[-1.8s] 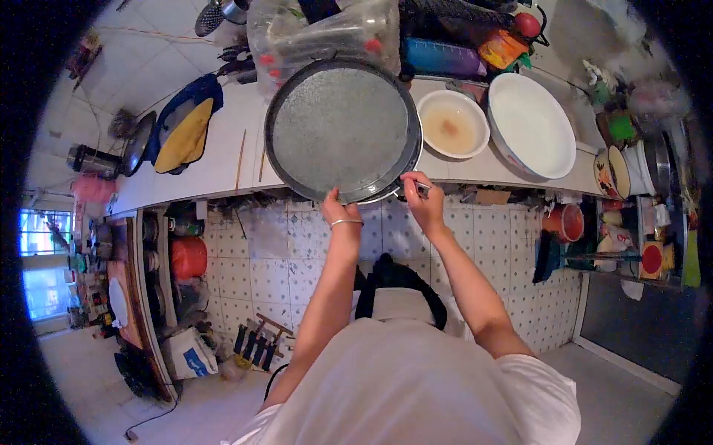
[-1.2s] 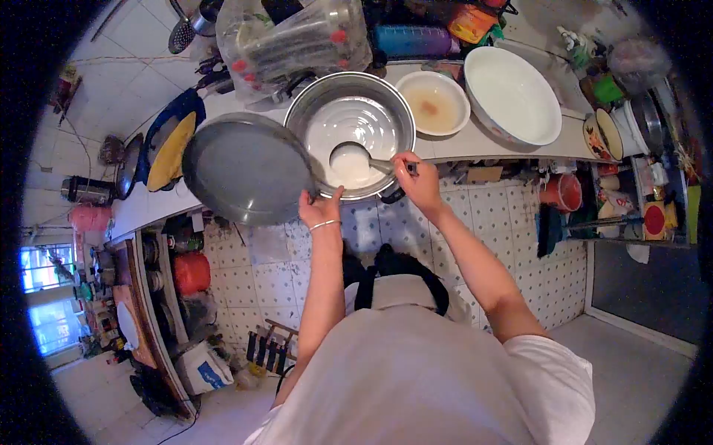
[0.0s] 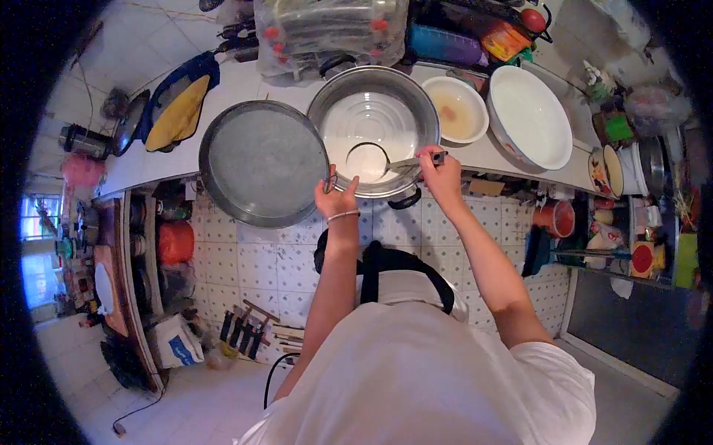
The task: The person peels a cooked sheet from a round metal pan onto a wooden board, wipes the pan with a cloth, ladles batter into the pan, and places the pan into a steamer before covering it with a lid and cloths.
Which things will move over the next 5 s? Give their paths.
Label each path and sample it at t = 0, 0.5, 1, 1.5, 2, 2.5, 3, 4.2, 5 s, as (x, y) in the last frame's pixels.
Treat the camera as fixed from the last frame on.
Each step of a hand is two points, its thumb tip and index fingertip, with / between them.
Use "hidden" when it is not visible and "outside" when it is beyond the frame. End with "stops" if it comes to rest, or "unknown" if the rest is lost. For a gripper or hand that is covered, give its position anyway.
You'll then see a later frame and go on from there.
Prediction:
round metal pan with ring handles: (264, 164) (265, 172) (266, 175) (264, 168) (260, 150) (247, 155) (246, 149) (339, 129) (297, 139)
long metal ladle: (384, 165) (389, 160) (383, 164) (378, 156) (384, 138) (388, 127) (399, 119) (380, 63) (388, 74)
steel batter pot: (373, 131) (373, 134) (374, 135) (375, 128) (372, 113) (386, 107) stops
left hand: (320, 181)/(326, 167) (322, 187)/(327, 171) (323, 190)/(327, 175) (334, 174)/(329, 167) (316, 158)/(324, 145) (293, 167)/(306, 157) (260, 204)/(265, 196) (317, 184)/(328, 183) (289, 203)/(299, 200)
right hand: (422, 155)/(421, 158) (417, 168)/(417, 165) (417, 172)/(416, 171) (425, 134)/(421, 142) (435, 112)/(428, 118) (442, 96)/(434, 104) (462, 78)/(454, 88) (457, 117)/(454, 100) (534, 92)/(517, 94)

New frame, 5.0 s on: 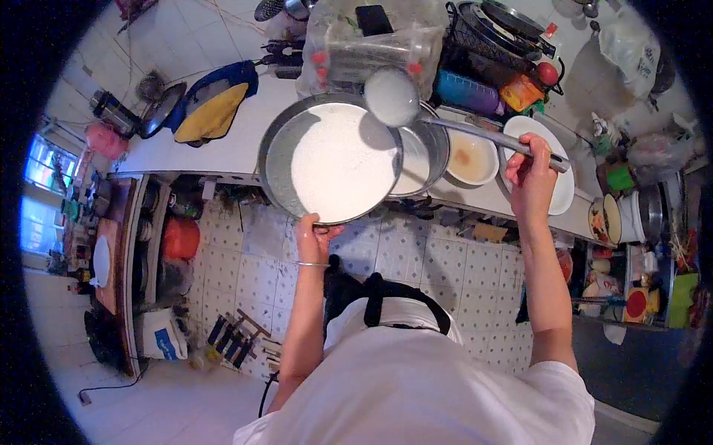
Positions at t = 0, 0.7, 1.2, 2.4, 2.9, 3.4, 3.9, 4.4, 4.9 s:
round metal pan with ring handles: (331, 158) (283, 175) (300, 171) (332, 163) (270, 186) (169, 230) (123, 237) (115, 193) (120, 170)
long metal ladle: (421, 113) (408, 170) (419, 120) (385, 148) (404, 160) (405, 174) (400, 169) stops
wooden chopstick: (262, 147) (262, 147) (262, 147) (262, 147) (262, 147) (262, 147) (262, 147) (259, 145) (187, 131)
wooden chopstick: (287, 143) (287, 143) (287, 143) (287, 143) (287, 143) (287, 143) (287, 143) (269, 145) (196, 130)
left hand: (314, 213)/(323, 213) (275, 231)/(281, 233) (291, 226)/(298, 227) (318, 221)/(327, 216) (268, 244)/(278, 236) (185, 276)/(192, 268) (138, 272)/(141, 270) (123, 218)/(128, 214) (125, 189)/(129, 188)
right hand: (536, 139)/(522, 140) (425, 167)/(426, 167) (507, 100)/(496, 110) (471, 225)/(473, 214) (457, 152)/(449, 157) (452, 162)/(450, 174) (276, 156)/(288, 150) (264, 144)/(273, 147) (196, 135)/(197, 132)

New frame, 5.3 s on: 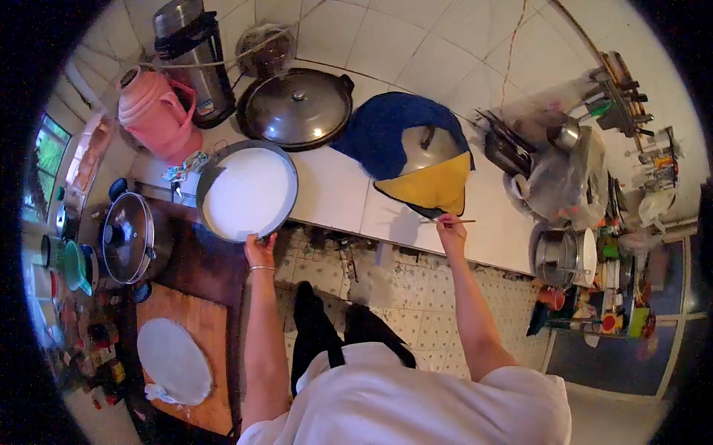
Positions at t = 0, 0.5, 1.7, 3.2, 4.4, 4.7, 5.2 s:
wooden chopstick: (448, 221) (478, 200) (526, 244) (619, 201) (539, 248) (522, 222) (519, 218)
wooden chopstick: (450, 222) (474, 198) (508, 237) (609, 192) (530, 247) (507, 224) (513, 221)
yellow cloth: (429, 186) (429, 184) (499, 235) (483, 233) stops
dark blue cloth: (390, 122) (390, 122) (390, 122) (546, 156) (490, 216) (497, 222) (497, 222)
large domed steel lid: (427, 149) (427, 149) (427, 149) (427, 149) (427, 149) (419, 151) (406, 136)
left hand: (254, 231)/(257, 225) (249, 228)/(259, 224) (320, 270)/(314, 266) (376, 251)/(372, 247) (429, 141)/(427, 146) (428, 140)/(426, 138) (412, 113)/(410, 110)
right hand: (438, 222)/(441, 219) (472, 184)/(470, 180) (515, 230)/(506, 229) (618, 195)/(614, 190) (529, 240)/(524, 240) (509, 216)/(503, 215) (516, 211)/(511, 209)

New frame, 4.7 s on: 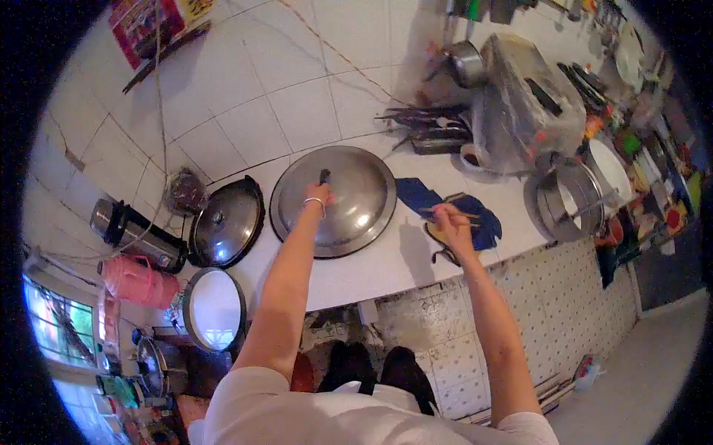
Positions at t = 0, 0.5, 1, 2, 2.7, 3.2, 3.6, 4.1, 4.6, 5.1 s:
round metal pan with ring handles: hidden hidden (333, 202) (333, 202) (333, 202) (333, 202) (333, 202) (333, 202) (331, 204) (319, 187)
wooden chopstick: (449, 211) (452, 206) (420, 256) (351, 271) (301, 256) (303, 240) (305, 240) (290, 231) (285, 222) (272, 209)
wooden chopstick: (449, 220) (453, 212) (420, 263) (352, 281) (385, 258) (417, 264) (426, 256) (382, 191) (372, 185) (364, 171)
large domed steel lid: (333, 201) (309, 198) (215, 205) (204, 213) stops
left hand: (329, 188)/(327, 186) (287, 179)/(288, 176) (207, 202)/(203, 199) (201, 207)/(192, 201) (308, 272)/(310, 266) (311, 249)/(315, 248) (313, 244)/(321, 246) (299, 239)/(299, 238) (290, 232)/(290, 234) (274, 226)/(272, 225)
right hand: (441, 211)/(436, 213) (447, 199)/(444, 199) (420, 249)/(414, 248) (362, 265)/(363, 264) (377, 267)/(377, 261) (416, 263)/(412, 263) (426, 255)/(421, 255) (390, 198)/(392, 197) (375, 190)/(379, 191) (374, 181)/(377, 182)

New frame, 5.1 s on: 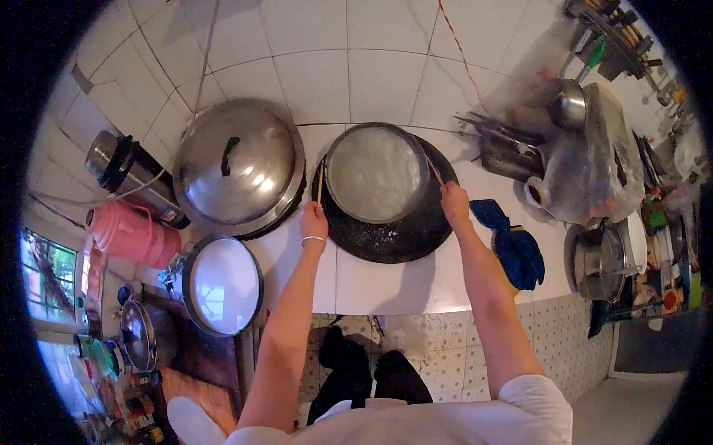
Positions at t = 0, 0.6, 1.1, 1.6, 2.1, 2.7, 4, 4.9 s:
round metal pan with ring handles: (377, 172) (410, 93) (443, 76) (435, 72) (435, 69) (549, 177) (653, 247) (637, 246)
wooden chopstick: (321, 186) (304, 112) (311, 75) (295, 81) (296, 80) (466, 161) (648, 225) (634, 233)
wooden chopstick: (437, 175) (519, 128) (567, 125) (567, 122) (571, 123) (620, 239) (662, 278) (651, 264)
left hand: (319, 207)/(315, 204) (300, 138)/(295, 140) (302, 112)/(296, 114) (287, 121)/(283, 124) (287, 110)/(286, 112) (461, 204)/(455, 202) (648, 229)/(645, 226) (635, 239)/(631, 238)
right hand: (445, 189)/(447, 190) (528, 149)/(529, 147) (577, 152)/(576, 148) (578, 155)/(579, 150) (583, 155)/(584, 150) (618, 266)/(619, 261) (663, 283)/(662, 282) (651, 269)/(651, 270)

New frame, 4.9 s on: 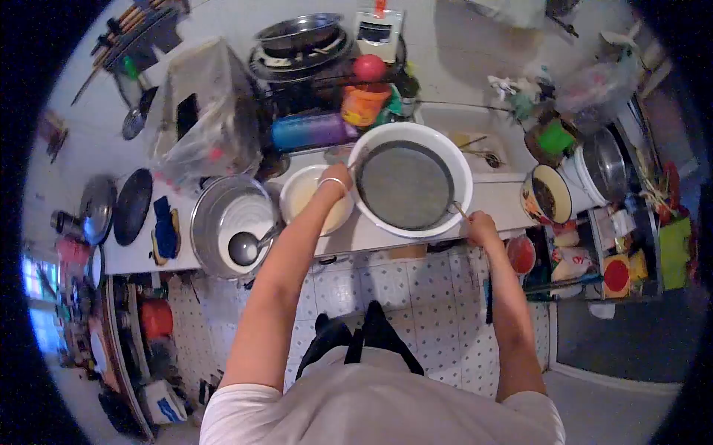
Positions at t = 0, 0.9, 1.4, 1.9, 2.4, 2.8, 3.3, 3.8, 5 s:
round metal pan with ring handles: (96, 267) (96, 267) (96, 267) (96, 267) (98, 266) (99, 274) (100, 248) (129, 210) (132, 215)
wooden chopstick: (352, 166) (133, 306) (199, 221) (202, 228) stops
wooden chopstick: (462, 214) (134, 306) (200, 220) (203, 227) stops
left hand: (345, 176)/(342, 176) (144, 336)/(153, 324) (140, 357)/(144, 356) (81, 288)/(81, 287) (90, 252)/(90, 249) (90, 263)/(91, 263) (89, 245)/(91, 246) (114, 217)/(116, 219) (114, 217)/(116, 218)
right hand: (467, 224)/(470, 227) (134, 329)/(137, 330) (195, 245)/(200, 236) (101, 293)/(102, 287) (95, 285)/(96, 287) (99, 284)/(99, 287) (101, 251)/(102, 255) (135, 199)/(138, 203) (140, 205)/(144, 205)

